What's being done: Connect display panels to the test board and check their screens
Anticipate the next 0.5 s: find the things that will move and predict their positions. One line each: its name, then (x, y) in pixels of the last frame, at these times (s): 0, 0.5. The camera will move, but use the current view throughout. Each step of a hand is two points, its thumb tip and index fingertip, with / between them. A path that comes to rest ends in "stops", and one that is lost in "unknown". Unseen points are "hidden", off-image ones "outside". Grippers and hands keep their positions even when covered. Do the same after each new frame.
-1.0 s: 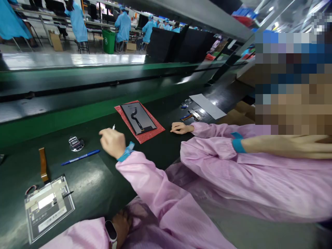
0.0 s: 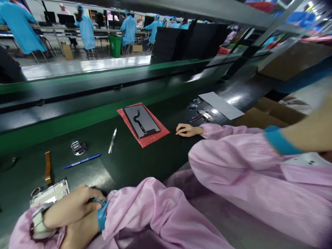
left hand: (106, 203)/(109, 208) (107, 202)/(113, 203)
right hand: (175, 125)/(174, 123) (182, 120)/(174, 123)

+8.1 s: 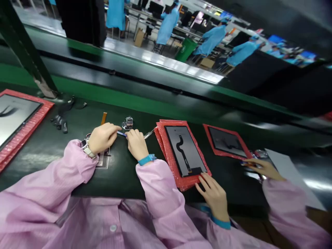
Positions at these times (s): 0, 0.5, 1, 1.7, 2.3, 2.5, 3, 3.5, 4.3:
blue pen: (122, 134) (144, 139) (182, 141) (183, 180) (184, 178) (184, 180) (129, 201) (158, 210) (158, 171)
blue pen cap: hidden hidden (137, 167) (134, 164) (132, 162) (132, 161) (127, 159) hidden hidden
display panel on red bubble sleeve: hidden hidden hidden hidden hidden hidden (151, 167) (139, 178) (130, 157)
left hand: (116, 131)/(120, 129) (134, 147)/(130, 152) (141, 169)/(137, 174) (135, 165)/(131, 169) (135, 163)/(136, 166) (135, 162)/(136, 166) (133, 157)/(133, 162) (125, 164)/(133, 156) (118, 144)/(122, 137)
right hand: (126, 135)/(121, 133) (202, 166)/(194, 166) (175, 131)/(172, 129) (175, 175)/(175, 173) (176, 174)/(177, 176) (177, 175)/(177, 176) (127, 193)/(123, 198) (136, 210)/(150, 205) (142, 173)/(150, 164)

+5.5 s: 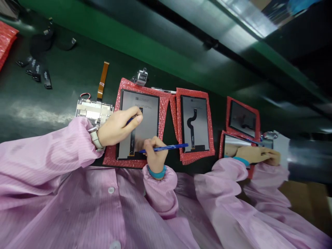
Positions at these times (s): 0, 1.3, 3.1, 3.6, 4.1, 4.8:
blue pen: (165, 148) (167, 156) (62, 65) stops
left hand: (142, 117)/(140, 122) (125, 152)/(141, 117) (146, 218)/(134, 205) (139, 204)/(145, 197) unknown
right hand: (147, 139)/(151, 151) (153, 157)/(120, 138) unknown

